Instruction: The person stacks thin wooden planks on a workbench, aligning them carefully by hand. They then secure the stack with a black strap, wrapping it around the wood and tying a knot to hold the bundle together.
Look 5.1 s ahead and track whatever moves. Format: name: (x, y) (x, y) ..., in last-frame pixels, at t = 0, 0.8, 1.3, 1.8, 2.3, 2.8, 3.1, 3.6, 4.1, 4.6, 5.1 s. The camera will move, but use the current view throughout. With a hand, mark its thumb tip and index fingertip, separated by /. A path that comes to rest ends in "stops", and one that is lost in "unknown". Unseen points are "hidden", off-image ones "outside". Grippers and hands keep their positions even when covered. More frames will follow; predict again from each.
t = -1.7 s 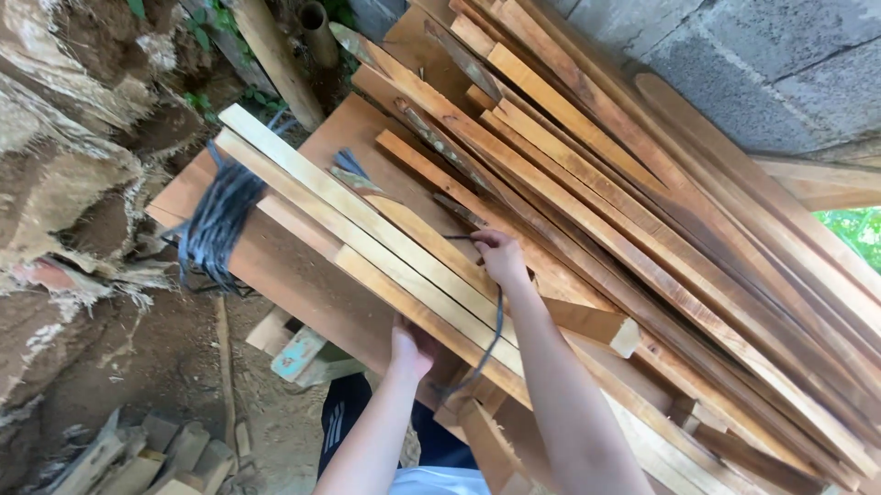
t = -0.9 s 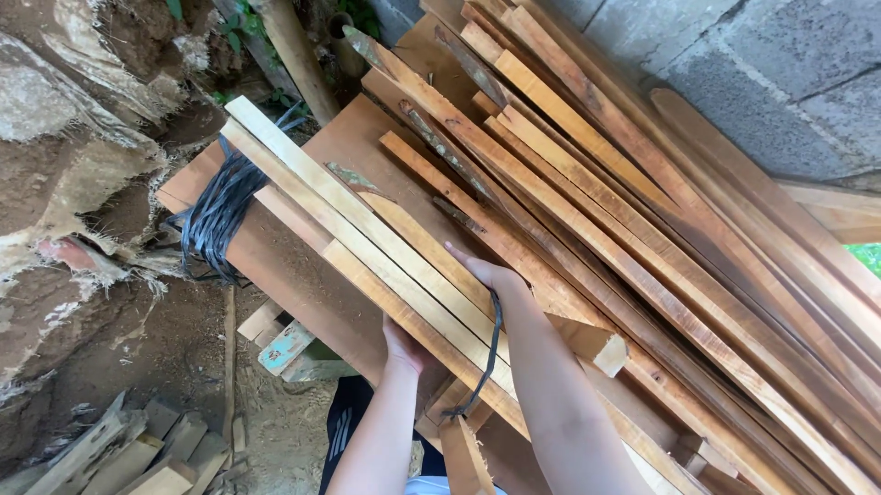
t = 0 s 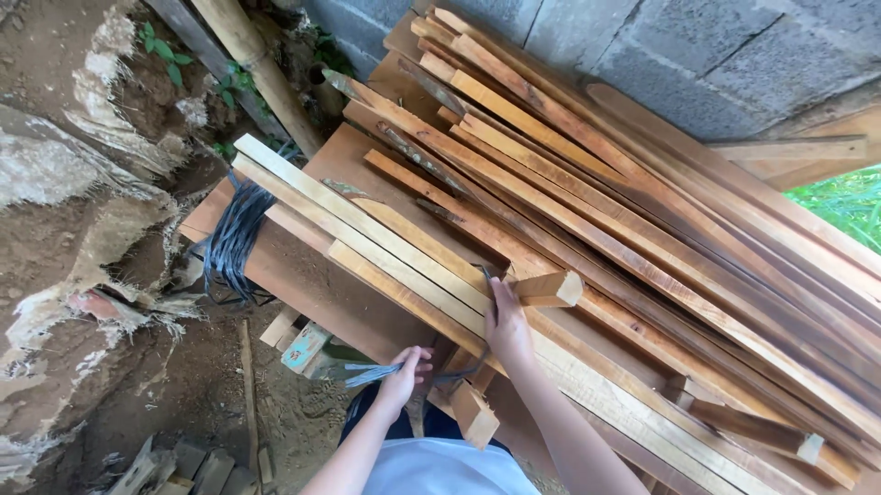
black plastic strap: (465, 370) (466, 297) (452, 270) (482, 266) (459, 274) (467, 291) (471, 295) (464, 302) stops
left hand: (414, 350)/(429, 358) (472, 300)/(480, 293) (471, 270)/(480, 286) (468, 292)/(473, 302) (478, 278)/(470, 294) (499, 271)/(471, 277) (466, 287)/(457, 295) (478, 290)/(472, 285) stops
right hand: (488, 312)/(495, 281) (475, 300)/(465, 295) (485, 281)/(468, 258) (495, 241)/(482, 250) (468, 291)/(471, 302) (467, 290)/(477, 309) (482, 265)/(489, 285) (486, 264)/(486, 281) (481, 263)/(490, 270) (488, 288)/(483, 289) (482, 292)/(483, 288)

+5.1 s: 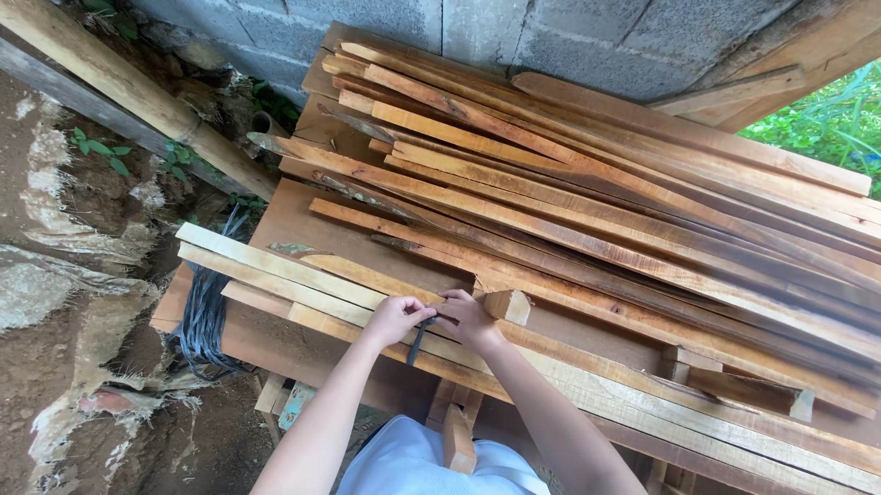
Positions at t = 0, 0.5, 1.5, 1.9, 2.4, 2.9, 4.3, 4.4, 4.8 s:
black plastic strap: (420, 334) (424, 328) (436, 311) (428, 306) (427, 310) (432, 309) (432, 313) (429, 313) (431, 300)
left hand: (432, 314)/(427, 318) (431, 306)/(426, 314) (434, 320)/(424, 348) (423, 311)/(418, 337) (415, 296)/(425, 323) (431, 314)/(426, 342) (434, 321)/(430, 344) (431, 321)/(425, 345) (423, 302)/(421, 326)
right hand: (434, 320)/(434, 316) (440, 293)/(439, 298) (442, 284)/(448, 290) (445, 282)/(447, 291) (445, 286)/(446, 293) (444, 287)/(447, 291) (438, 279)/(435, 287) (442, 279)/(438, 286) (444, 276)/(441, 282)

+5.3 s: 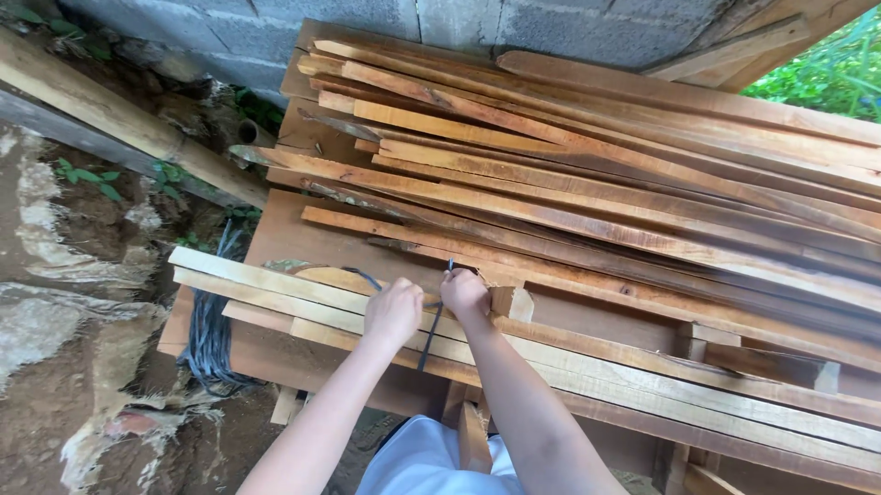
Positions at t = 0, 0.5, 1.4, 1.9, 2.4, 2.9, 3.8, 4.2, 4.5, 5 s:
black plastic strap: (434, 325) (440, 316) (437, 312) (435, 312) (435, 304) (438, 302) (437, 313) (430, 302) (438, 297) (441, 296)
left hand: (419, 296)/(419, 302) (443, 317)/(439, 341) (442, 306)/(437, 324) (437, 307)/(428, 324) (436, 299)/(435, 317) (436, 298)/(438, 315) (420, 293)/(423, 307) (432, 225)/(434, 250) (424, 269)/(426, 263) (437, 286)/(435, 285)
right hand: (451, 276)/(449, 285) (452, 275)/(449, 282) (444, 275)/(442, 281) (444, 285)/(447, 293) (436, 288)/(439, 296) (439, 286)/(437, 290) (439, 268)/(436, 270) (431, 278)/(430, 286) (437, 271)/(435, 286) (441, 272)/(438, 280)

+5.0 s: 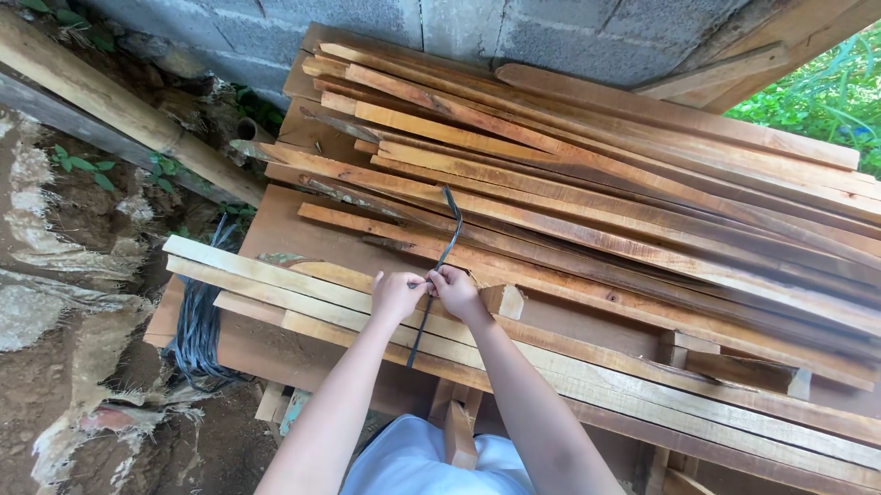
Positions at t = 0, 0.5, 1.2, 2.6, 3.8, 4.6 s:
left hand: (426, 286)/(424, 285) (428, 289)/(426, 289) (433, 278)/(433, 284) (440, 251)/(445, 262) (433, 289)/(427, 292) (413, 360)/(408, 333)
right hand: (431, 272)/(427, 280) (436, 292)/(438, 291) (441, 302)/(431, 297) (434, 315)/(443, 325) (439, 254)/(431, 266) (414, 370)/(434, 310)

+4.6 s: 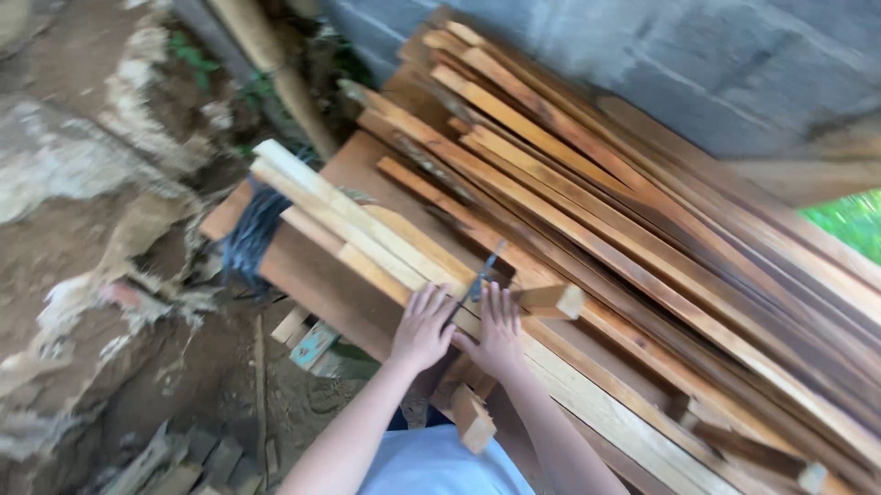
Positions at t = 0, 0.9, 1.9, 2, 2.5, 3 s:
black plastic strap: hidden hidden hidden (259, 206) (267, 211) (290, 189)
left hand: (454, 326)/(456, 300) (255, 244)/(261, 241) (261, 235)/(261, 234) (263, 235)/(264, 234) (258, 236)/(264, 235) (266, 241)/(274, 238)
right hand: (450, 336)/(485, 289) (283, 261)/(294, 252) (272, 220)/(283, 226) (252, 209)/(263, 217) (255, 218)/(263, 221) (288, 188)/(281, 192)

